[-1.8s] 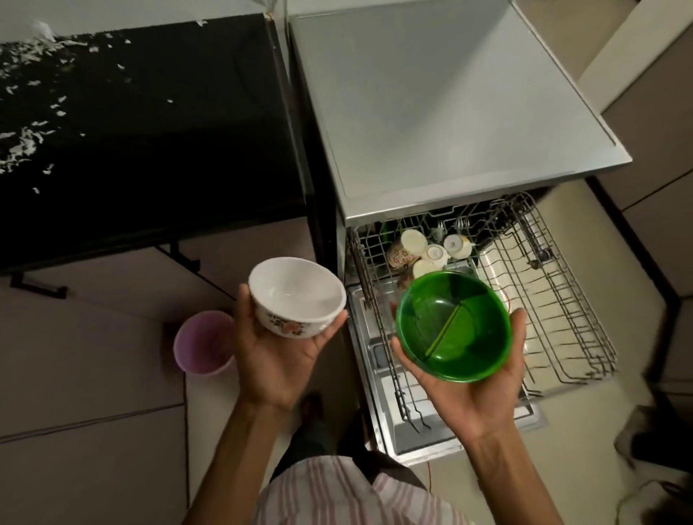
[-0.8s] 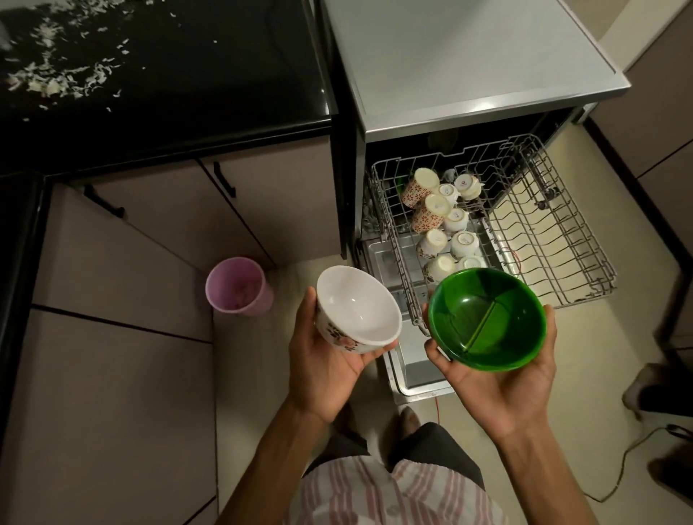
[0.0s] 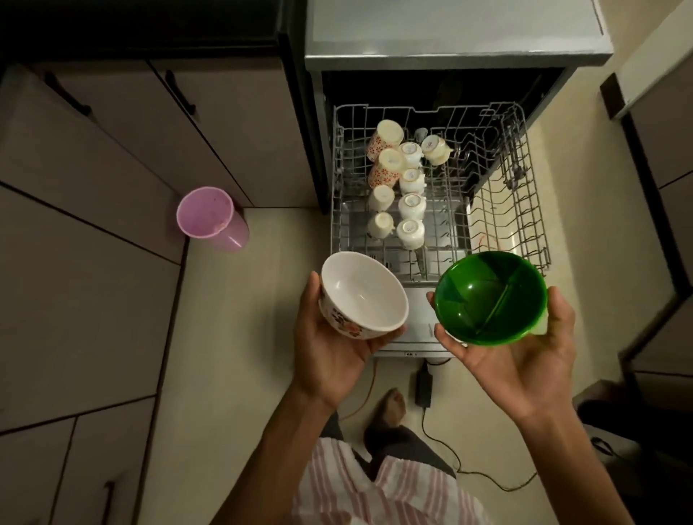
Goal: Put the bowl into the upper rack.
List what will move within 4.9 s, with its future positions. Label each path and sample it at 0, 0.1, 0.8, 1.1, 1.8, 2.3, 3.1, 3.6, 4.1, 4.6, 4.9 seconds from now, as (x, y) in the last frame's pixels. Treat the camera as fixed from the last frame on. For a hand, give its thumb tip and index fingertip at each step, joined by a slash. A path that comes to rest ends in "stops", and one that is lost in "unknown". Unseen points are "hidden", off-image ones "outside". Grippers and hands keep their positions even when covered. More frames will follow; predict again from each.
white floral bowl: (363, 296) (378, 298) (392, 211) (408, 209) (422, 203) (454, 202) (452, 209) (445, 201) stops
green plastic bowl: (491, 298) (495, 296) (453, 183) (441, 169) (440, 176) (447, 176) stops
upper wire dishwasher rack: (435, 193) (435, 193) (435, 193) (435, 193) (435, 193) (435, 193) (435, 193) (435, 193) (427, 201) (427, 190) (428, 164)
left hand: (332, 281)/(371, 267) (349, 288)/(385, 272) (401, 208)/(398, 202) (419, 211)/(409, 203) (437, 204)/(422, 198) (474, 222)/(441, 182) (458, 223)/(439, 193) (456, 240)/(446, 217) (427, 297)/(433, 289) (425, 271)/(431, 272) (427, 238)/(427, 235)
right hand: (534, 283)/(472, 265) (542, 282)/(480, 261) (431, 187)/(465, 163) (429, 184)/(450, 150) (430, 195)/(446, 156) (465, 204)/(456, 208) (464, 208)/(458, 210) (465, 222)/(464, 221) (442, 297)/(439, 283) (446, 286)/(437, 267) (448, 248)/(437, 235)

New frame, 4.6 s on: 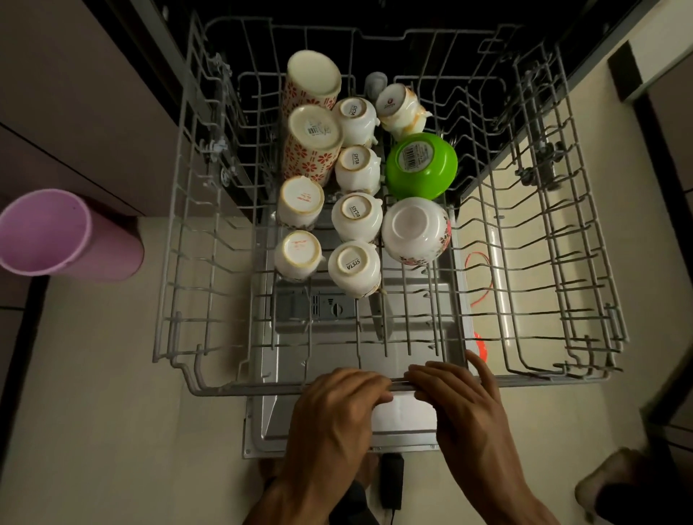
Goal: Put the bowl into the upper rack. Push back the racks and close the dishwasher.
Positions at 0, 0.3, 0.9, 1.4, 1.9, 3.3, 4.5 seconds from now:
upper wire dishwasher rack: (384, 217) (387, 164) (390, 93) (383, 57) (377, 49) hidden (380, 64)
steel dishwasher door: (363, 341) (363, 341) (363, 341) (363, 341) (363, 341) (367, 310) (384, 326)
left hand: (380, 403)/(393, 392) (384, 319)/(386, 308) (374, 196)/(382, 197) (370, 119)/(367, 138) (363, 94)/(361, 110) (348, 453)/(341, 448) (371, 428)/(366, 417)
right hand: (425, 405)/(406, 372) (428, 327)/(407, 303) (421, 207)/(400, 191) (412, 138)/(391, 121) (402, 112)/(383, 98) (376, 435)/(369, 462) (405, 414)/(382, 438)

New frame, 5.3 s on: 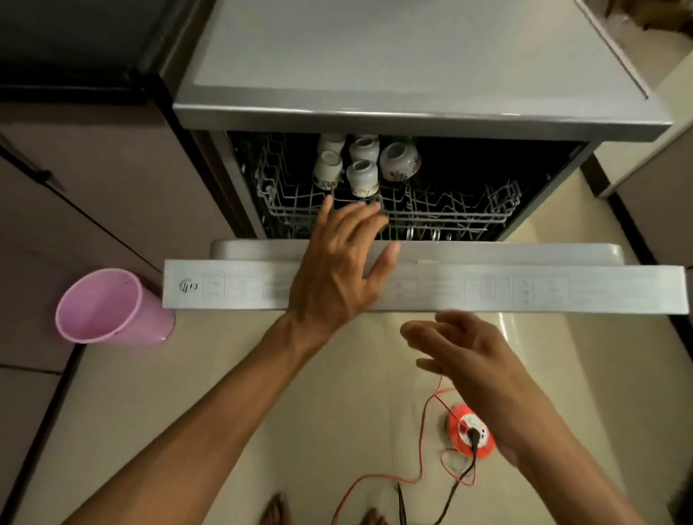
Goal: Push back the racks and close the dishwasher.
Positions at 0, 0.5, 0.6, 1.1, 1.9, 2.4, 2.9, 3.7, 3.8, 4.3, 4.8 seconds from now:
steel dishwasher door: (422, 284) (416, 246) (418, 243) (408, 231) (396, 231) (391, 221) (393, 228) stops
left hand: (389, 243)/(378, 217) (379, 149)/(363, 118) (377, 139)/(361, 109) (381, 121)/(367, 92) (358, 176)/(373, 69) (360, 146)/(360, 60) (377, 97)/(352, 55) (378, 88)/(352, 49) (379, 84)/(352, 46) (387, 57)/(353, 38) (354, 38)/(334, 22)
right hand: (390, 340)/(418, 310) (371, 211)/(397, 95) (371, 207)/(393, 93) (380, 209)/(389, 93) (396, 187)/(389, 82) (391, 155)/(390, 64) (382, 98)/(394, 69) (389, 86)/(396, 63) (389, 83)/(397, 60) (389, 57)/(395, 55) (369, 38)/(367, 21)

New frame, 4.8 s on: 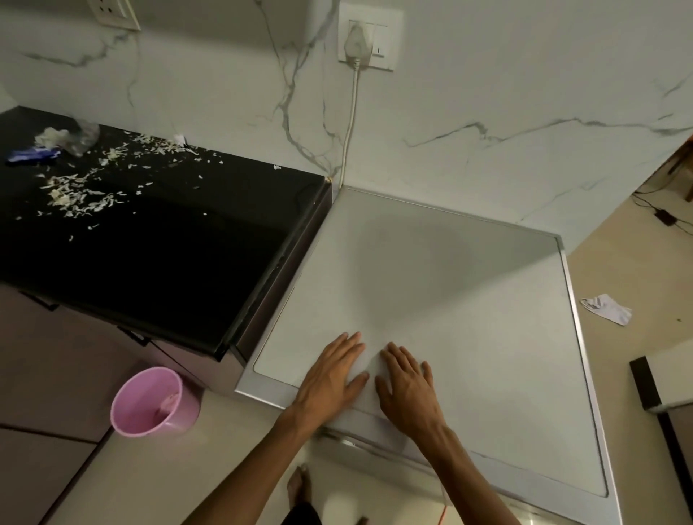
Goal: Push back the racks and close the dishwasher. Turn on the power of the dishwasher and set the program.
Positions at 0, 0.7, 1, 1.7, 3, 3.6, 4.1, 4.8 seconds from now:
left hand: (369, 369)/(363, 336) (341, 279)/(337, 256) (341, 257)/(338, 236) (340, 269)/(339, 257) (340, 269)/(338, 254) (338, 266)/(338, 249) (339, 297)/(338, 277) (310, 345)/(313, 328)
right hand: (380, 371)/(386, 342) (353, 289)/(365, 271) (348, 242)/(359, 223) (360, 99)/(373, 66) (359, 164)/(373, 138) (370, 288)/(387, 270) (372, 308)/(386, 289) (389, 380)/(397, 361)

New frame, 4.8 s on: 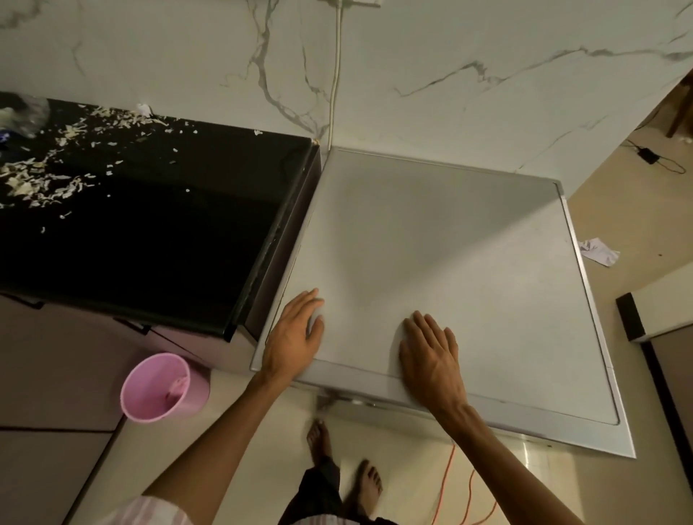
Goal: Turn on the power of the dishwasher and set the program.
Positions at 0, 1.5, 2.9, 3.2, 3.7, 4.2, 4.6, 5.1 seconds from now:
left hand: (321, 318)/(321, 300) (318, 335)/(318, 308) (297, 393)/(303, 352) (296, 395)/(303, 354) (311, 392)/(304, 349) stops
right hand: (406, 343)/(410, 323) (409, 378)/(422, 347) (417, 393)/(418, 380) (417, 393)/(417, 382) (417, 393)/(416, 396) stops

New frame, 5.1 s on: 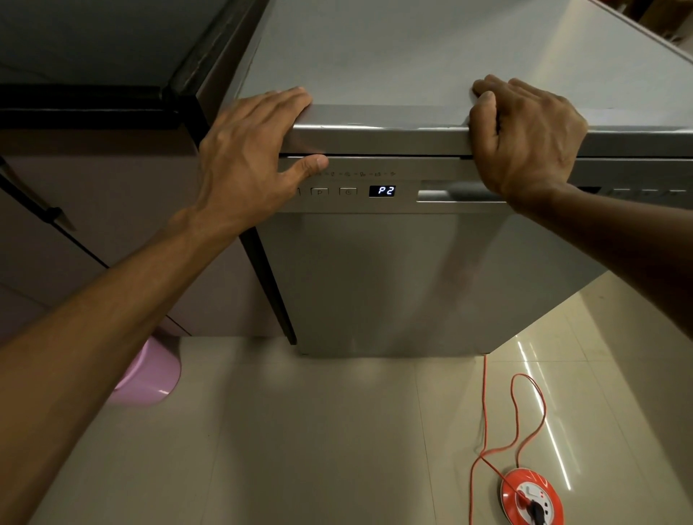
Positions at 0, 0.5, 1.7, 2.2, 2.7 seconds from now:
left hand: (327, 155)/(299, 92) (333, 177)/(299, 93) (327, 187)/(298, 98) (325, 187)/(296, 98) (331, 191)/(297, 97)

